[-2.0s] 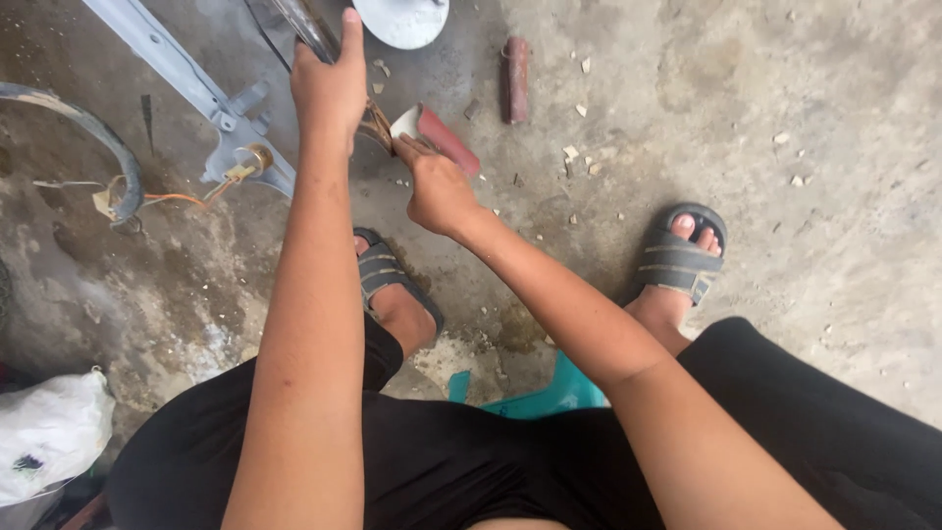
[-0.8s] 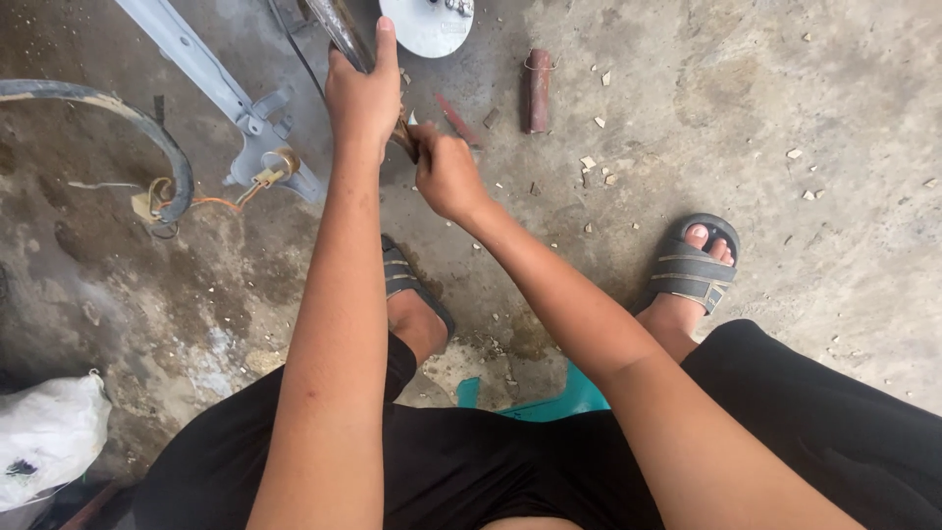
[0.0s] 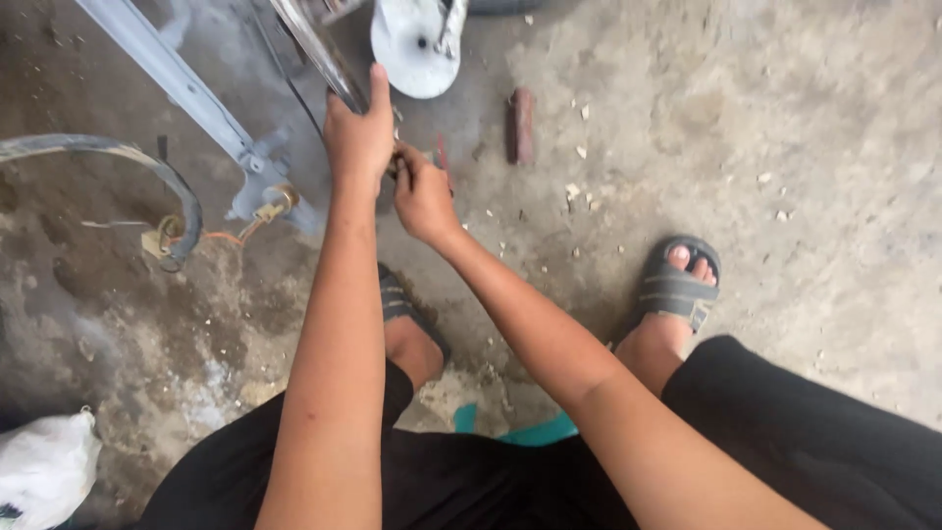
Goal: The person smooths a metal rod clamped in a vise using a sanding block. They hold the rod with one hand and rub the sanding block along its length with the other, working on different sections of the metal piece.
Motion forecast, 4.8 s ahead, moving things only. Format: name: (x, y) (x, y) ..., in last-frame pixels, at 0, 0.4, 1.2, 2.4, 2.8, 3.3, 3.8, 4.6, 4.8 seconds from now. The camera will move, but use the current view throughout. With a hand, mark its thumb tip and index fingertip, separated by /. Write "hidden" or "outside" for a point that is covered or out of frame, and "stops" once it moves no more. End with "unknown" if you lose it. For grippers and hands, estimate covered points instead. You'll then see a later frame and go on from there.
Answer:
red sandpaper sheet with white and blue backing: (431, 158) (427, 154) (439, 162) (451, 161) (451, 164) (446, 157) (437, 145) (450, 158) (421, 162)
right hand: (404, 164)/(385, 145) (399, 168)/(385, 140) (411, 173)/(394, 167) (428, 180)/(405, 182) (429, 187)/(403, 178) (432, 178)/(403, 174) (429, 171)/(397, 160) (438, 185)/(408, 175) (432, 165)/(409, 155)

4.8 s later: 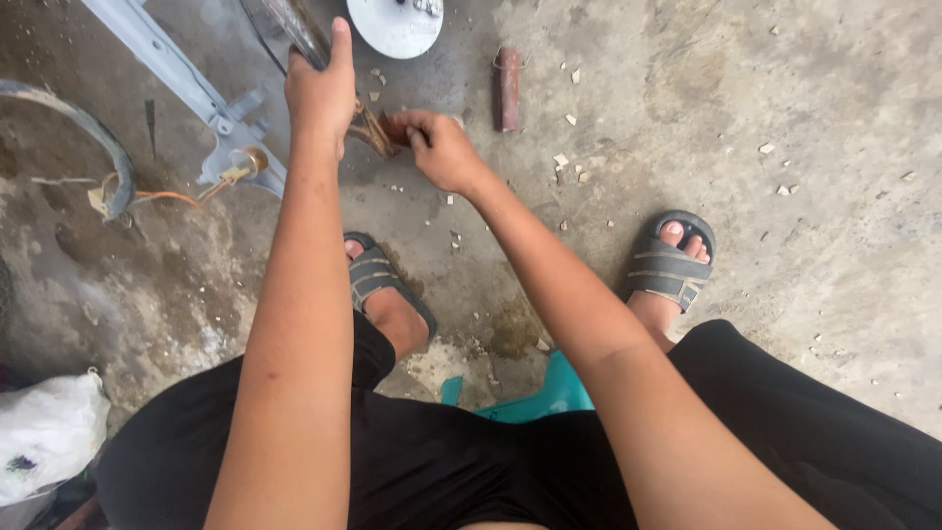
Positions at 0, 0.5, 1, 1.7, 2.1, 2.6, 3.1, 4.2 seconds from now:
red sandpaper sheet with white and blue backing: (402, 127) (435, 137) (420, 125) (433, 139) (414, 123) (400, 105) (405, 108) (413, 106)
left hand: (333, 28)/(305, 36) (340, 27)/(301, 37) (314, 3)/(315, 29) (315, 11)/(323, 39) (310, 4)/(317, 40) outside/(321, 36) (313, 5)/(323, 27) (312, 8)/(315, 35)
right hand: (412, 129)/(389, 119) (391, 148)/(388, 147) (347, 122)/(374, 149) (382, 190)/(399, 126) (409, 172)/(383, 126) (363, 185)/(368, 89) (368, 193)/(374, 86) (374, 169)/(379, 76)

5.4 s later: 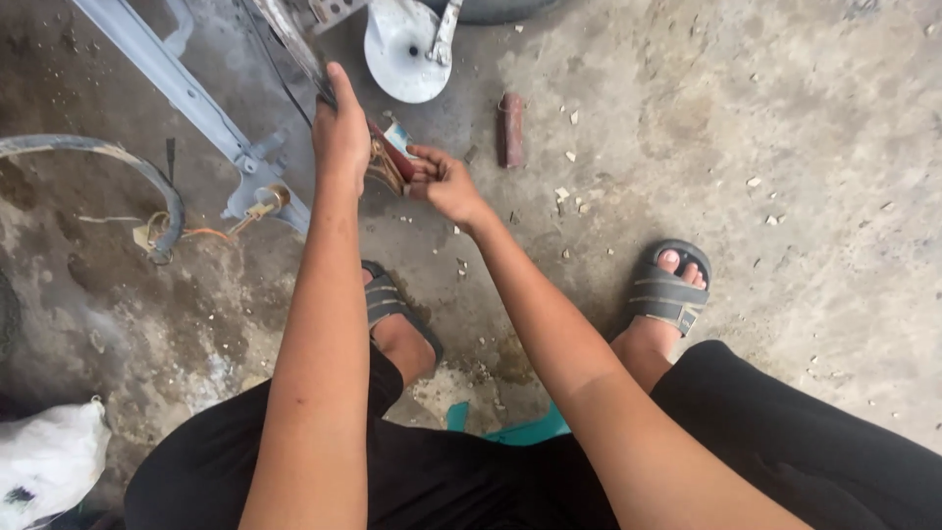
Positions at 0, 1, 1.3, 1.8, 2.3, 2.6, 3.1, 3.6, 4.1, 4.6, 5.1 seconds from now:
red sandpaper sheet with white and blue backing: (393, 152) (408, 147) (405, 140) (404, 114) (416, 140) (419, 148) (399, 129) (396, 138) (412, 145) (394, 152) (411, 150)
left hand: (329, 66)/(336, 85) (326, 60)/(335, 77) (322, 59)/(341, 103) (345, 50)/(359, 104) (332, 68)/(338, 109) (339, 80)/(332, 103) (325, 69)/(337, 93) (330, 70)/(332, 104) (329, 65)/(333, 97) (327, 63)/(335, 93) (333, 62)/(340, 87)
right hand: (406, 191)/(406, 149) (371, 189)/(370, 134) (387, 135)/(371, 128) (368, 50)/(340, 75) (383, 106)/(370, 118) (386, 149)/(388, 138) (421, 109)/(362, 115) (412, 149)/(393, 137) (401, 208)/(392, 171) (405, 194)/(419, 181) (395, 183)/(389, 141)

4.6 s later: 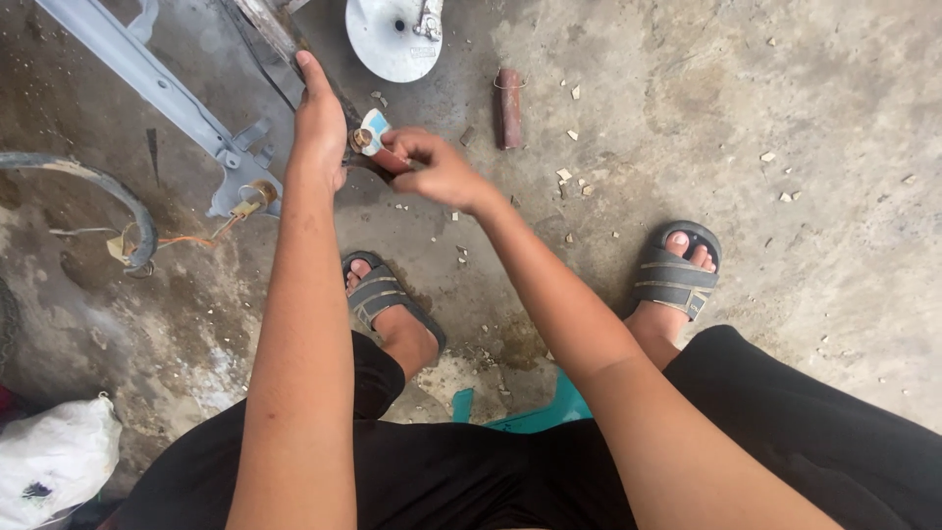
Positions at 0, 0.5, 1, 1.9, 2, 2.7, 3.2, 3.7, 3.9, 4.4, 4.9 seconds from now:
red sandpaper sheet with white and blue backing: (380, 143) (400, 138) (380, 121) (387, 115) (387, 109) (379, 120) (382, 122) (381, 115) (376, 111) (387, 108) (392, 104)
left hand: (299, 52)/(313, 81) (305, 51)/(318, 73) (290, 47)/(322, 65) (288, 47)/(331, 81) (292, 48)/(329, 81) (305, 59)/(336, 89) (295, 64)/(340, 94) (298, 59)/(339, 89) (303, 61)/(341, 89) (310, 54)/(344, 87) (305, 56)/(322, 100)
right hand: (395, 187)/(408, 172) (384, 174)/(376, 130) (399, 181)/(368, 124) (390, 173)/(376, 138) (389, 171)/(367, 116) (394, 179)/(374, 135) (396, 186)/(392, 175) (374, 177)/(374, 162) (376, 165)/(365, 142) (388, 161)/(368, 114) (411, 144)/(401, 143)

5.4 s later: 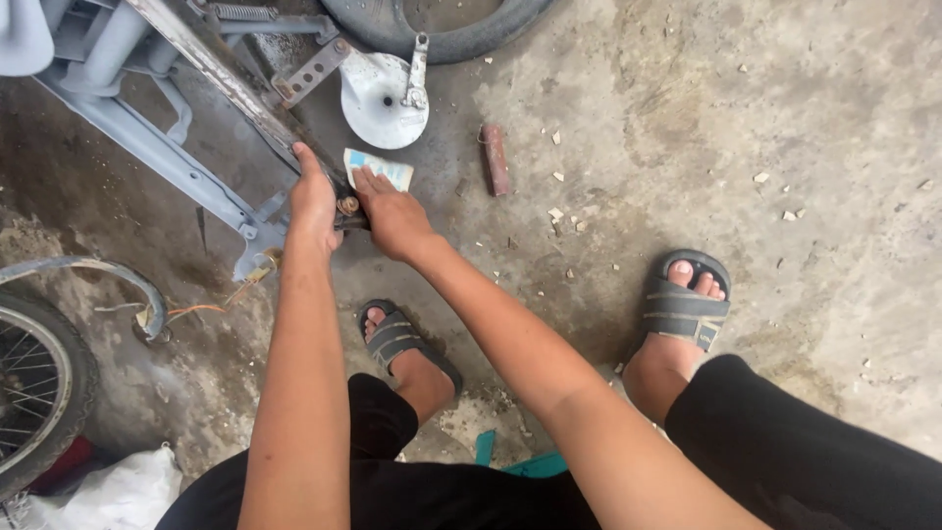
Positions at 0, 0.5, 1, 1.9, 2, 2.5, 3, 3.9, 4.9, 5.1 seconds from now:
red sandpaper sheet with white and blue backing: (380, 171) (409, 197) (394, 192) (392, 184) (389, 185) (414, 185) (391, 191) (393, 196) (413, 169) (425, 164)
left hand: (294, 140)/(319, 179) (292, 133)/(322, 178) (288, 148)/(331, 180) (292, 140)/(342, 173) (282, 136)/(330, 169) (286, 141)/(318, 180) (284, 132)/(319, 173) (292, 138)/(328, 179) (291, 137)/(327, 167) (292, 138)/(318, 182)
right hand: (372, 210)/(356, 169) (399, 230)/(383, 195) (399, 239)/(368, 197) (376, 221)/(370, 187) (372, 222)/(367, 197) (402, 225)/(389, 181) (393, 243)/(369, 192) (359, 222)/(363, 199) (389, 165)/(399, 190) (387, 161)/(389, 163)

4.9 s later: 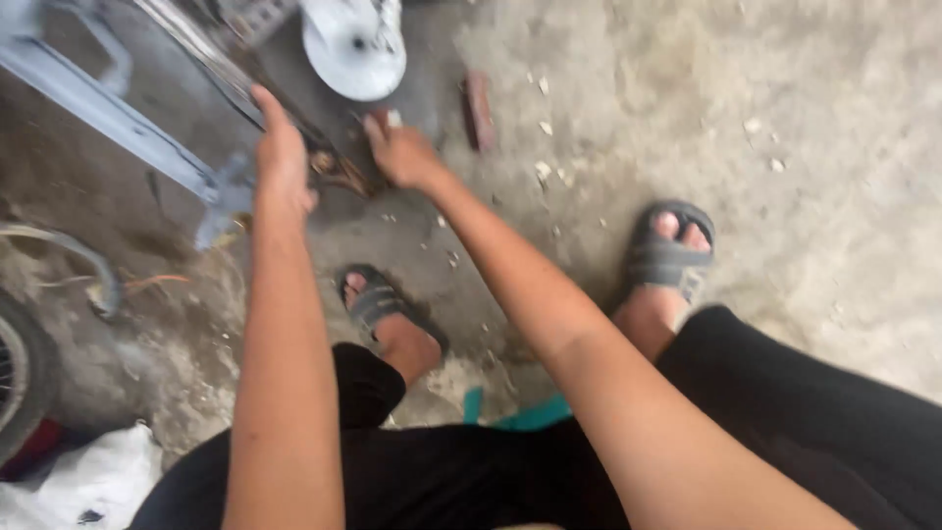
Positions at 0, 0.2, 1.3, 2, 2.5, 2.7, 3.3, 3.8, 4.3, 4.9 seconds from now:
red sandpaper sheet with white and blue backing: (386, 124) (398, 117) (362, 158) (359, 161) (355, 134) (356, 142) (351, 131) stops
left hand: (245, 83)/(289, 121) (246, 84)/(280, 138) (235, 50)/(285, 100) (249, 80)/(290, 136) (245, 63)/(287, 116) (240, 77)/(291, 116) (234, 53)/(289, 109) (244, 66)/(294, 118) (243, 78)/(296, 112) (243, 73)/(295, 128)
right hand: (358, 118)/(370, 147) (357, 113)/(358, 117) (323, 177)/(314, 152) (308, 253)/(322, 169) (336, 250)/(318, 156) (330, 258)/(312, 147) (330, 240)/(311, 148) (333, 244)/(315, 147) (341, 227)/(321, 133) (341, 240)/(329, 190)

